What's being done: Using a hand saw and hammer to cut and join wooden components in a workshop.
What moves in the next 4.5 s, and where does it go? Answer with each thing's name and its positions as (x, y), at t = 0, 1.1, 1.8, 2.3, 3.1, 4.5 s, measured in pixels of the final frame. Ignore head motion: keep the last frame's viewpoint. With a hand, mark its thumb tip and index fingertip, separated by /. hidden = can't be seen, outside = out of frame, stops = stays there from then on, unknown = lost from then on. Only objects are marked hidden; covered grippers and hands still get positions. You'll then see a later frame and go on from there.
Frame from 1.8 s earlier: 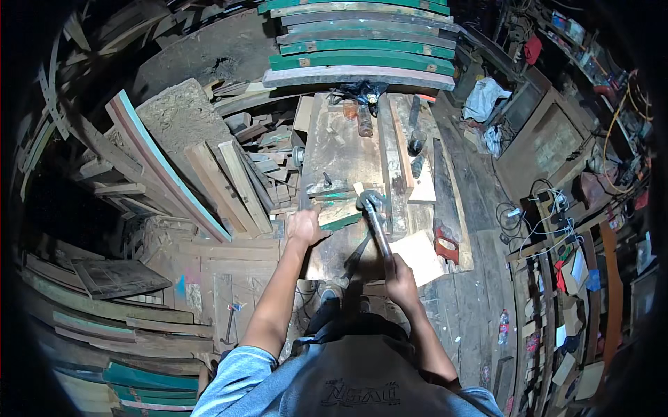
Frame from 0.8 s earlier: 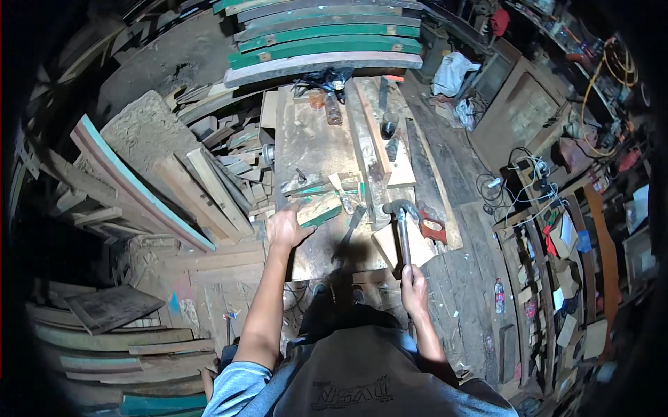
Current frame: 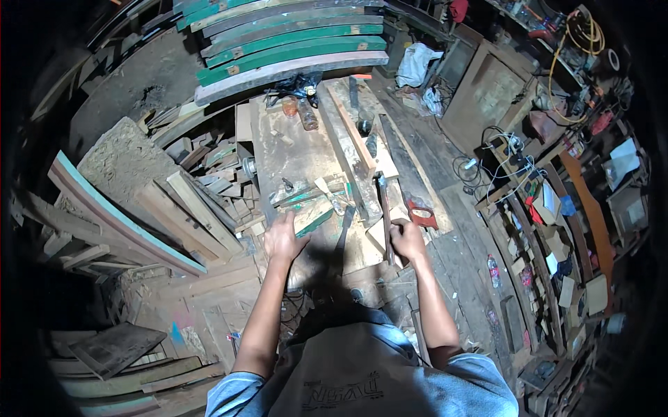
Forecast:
hand saw with red handle: (407, 178) (417, 171) (409, 189) (322, 217) (332, 218) (332, 211)
left hand: (309, 236)/(293, 213) (308, 233)/(297, 210) (322, 226)/(308, 210) (314, 222)/(307, 204) (314, 218)/(312, 212) (308, 211)/(309, 212)
right hand: (395, 226)/(394, 222) (434, 200)/(446, 194) (415, 232)/(422, 238) (343, 276)/(353, 282) (354, 278)/(356, 288) (352, 265)/(354, 274)

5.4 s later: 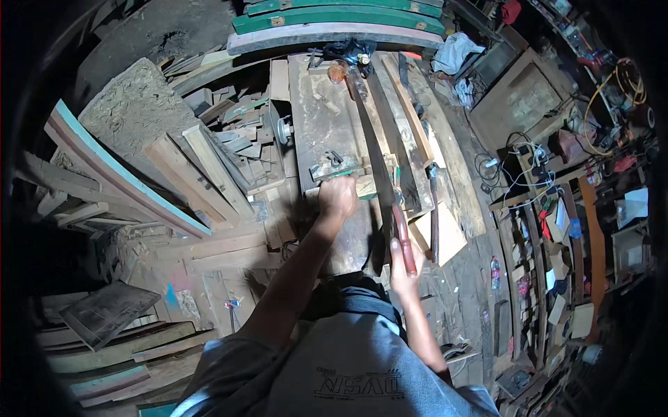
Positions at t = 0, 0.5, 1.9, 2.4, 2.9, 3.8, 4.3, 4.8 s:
hand saw with red handle: (384, 185) (383, 173) (384, 187) (388, 191) (365, 206) (368, 203) (382, 192) (380, 195)
wooden piece with green edge: (350, 190) (347, 187) (349, 186) (348, 182) (327, 190) (335, 186) (340, 184) (338, 181)
left hand: (352, 185)/(352, 185) (354, 181)/(351, 182) (355, 176)/(350, 186) (358, 188)/(355, 168) (332, 191)/(329, 179) (339, 191)/(325, 173) (353, 197)/(343, 171) (345, 187)/(330, 144)
right hand: (396, 243)/(395, 252) (392, 230)/(392, 241) (394, 247)/(395, 255) (400, 252)/(402, 262) (378, 272)/(382, 277) (375, 262)/(380, 266) (387, 251)/(391, 261) (388, 258)/(393, 265)

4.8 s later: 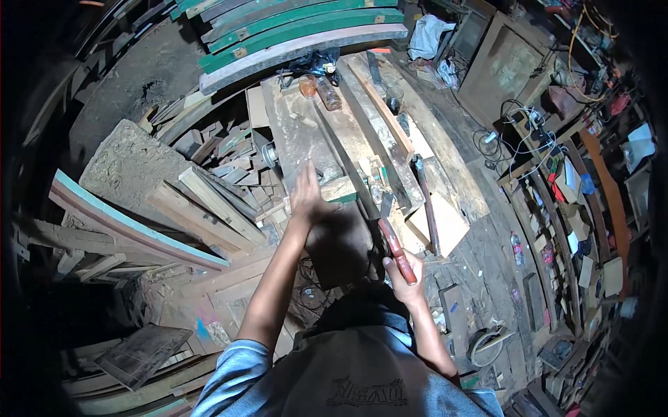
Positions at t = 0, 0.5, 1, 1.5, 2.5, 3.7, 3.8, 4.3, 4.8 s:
hand saw with red handle: (366, 200) (366, 196) (358, 185) (361, 191) (371, 204) (364, 192) (364, 186) (360, 184) (369, 205)
left hand: (337, 198)/(312, 160) (340, 202)/(323, 169) (341, 205)/(325, 178) (337, 200)/(330, 183) (341, 203)/(329, 175) (345, 199)/(324, 167) (342, 201)/(327, 169) (338, 200)/(328, 183) (328, 190)/(326, 183)
right hand: (385, 261)/(392, 267) (382, 257)/(388, 265) (374, 245)/(378, 252) (379, 251)/(385, 260) (388, 262)/(392, 267) (382, 251)/(390, 262) (378, 246)/(387, 257) (376, 242)/(385, 255) (382, 262)/(387, 270)

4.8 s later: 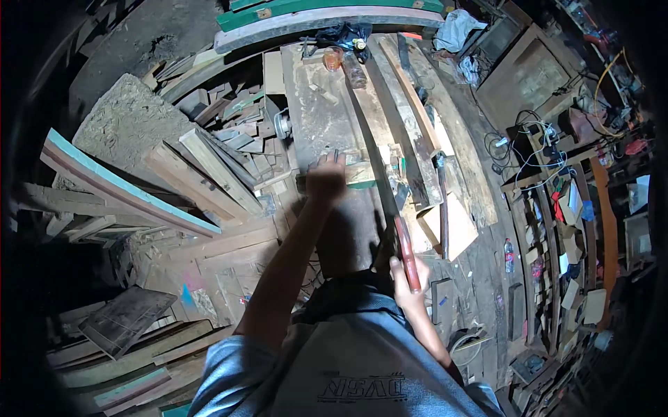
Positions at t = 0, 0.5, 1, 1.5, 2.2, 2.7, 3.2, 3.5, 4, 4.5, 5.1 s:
hand saw with red handle: (388, 197) (391, 209) (388, 197) (379, 160) (384, 186) (387, 190) (389, 189) (384, 171) (389, 192) (392, 192) (389, 159)
left hand: (342, 171)/(341, 164) (350, 180)/(342, 157) (345, 170)/(343, 157) (351, 174)/(345, 159) (352, 181)/(342, 156) (350, 177)/(342, 153) (352, 184)/(343, 157) (352, 188)/(341, 157) (352, 185)/(342, 157) (349, 176)/(344, 161) (349, 175)/(344, 159)
right hand: (393, 259)/(396, 267) (397, 270)/(398, 272) (391, 259)/(396, 264) (389, 222)/(394, 231) (389, 253)/(396, 260) (390, 252)/(396, 258) (393, 253)/(399, 259) (392, 235)/(399, 244) (395, 256)/(402, 264) (396, 254)/(403, 262) (390, 226)/(397, 235)

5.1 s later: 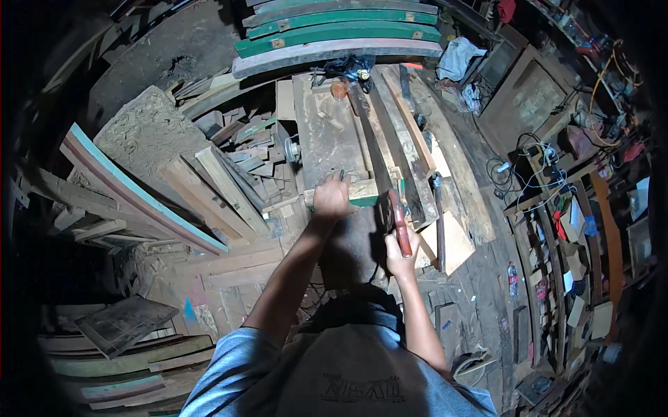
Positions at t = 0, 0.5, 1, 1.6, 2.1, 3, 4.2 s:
hand saw with red handle: (382, 178) (375, 170) (366, 175) (380, 210) (384, 221) (382, 217) (372, 196)
left hand: (347, 195)/(342, 180) (353, 200)/(343, 182) (350, 215)/(338, 185) (352, 202)/(341, 183) (345, 193)/(341, 181) (348, 196)/(342, 179) (350, 204)/(339, 181)
right hand: (384, 241)/(391, 249) (379, 236)/(389, 245) (372, 238)/(380, 247) (385, 269)/(395, 278) (389, 284)/(398, 292) (386, 280)/(393, 287) (385, 261)/(393, 268)

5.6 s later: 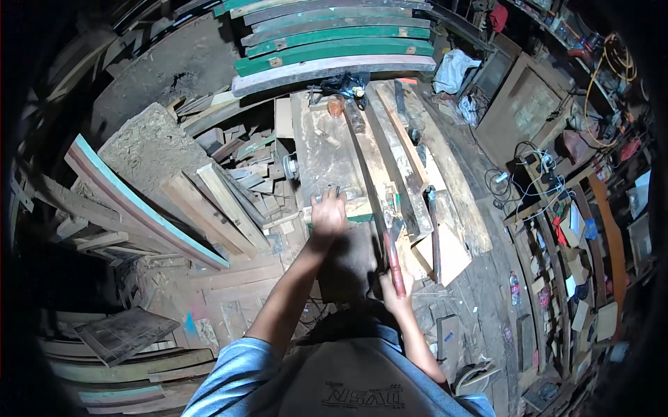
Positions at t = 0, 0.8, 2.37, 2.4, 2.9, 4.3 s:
hand saw with red handle: (378, 216) (379, 205) (386, 244) stops
left hand: (358, 223)/(346, 195) (358, 221)/(346, 196) (356, 222)/(345, 195) (357, 222)/(347, 195) (354, 217)/(347, 196) (347, 208)/(345, 195)
right hand: (384, 279)/(392, 285) (383, 269)/(392, 277) (388, 300)/(393, 305) (388, 303)/(392, 307) (391, 300)/(400, 307) (387, 305)/(395, 312)

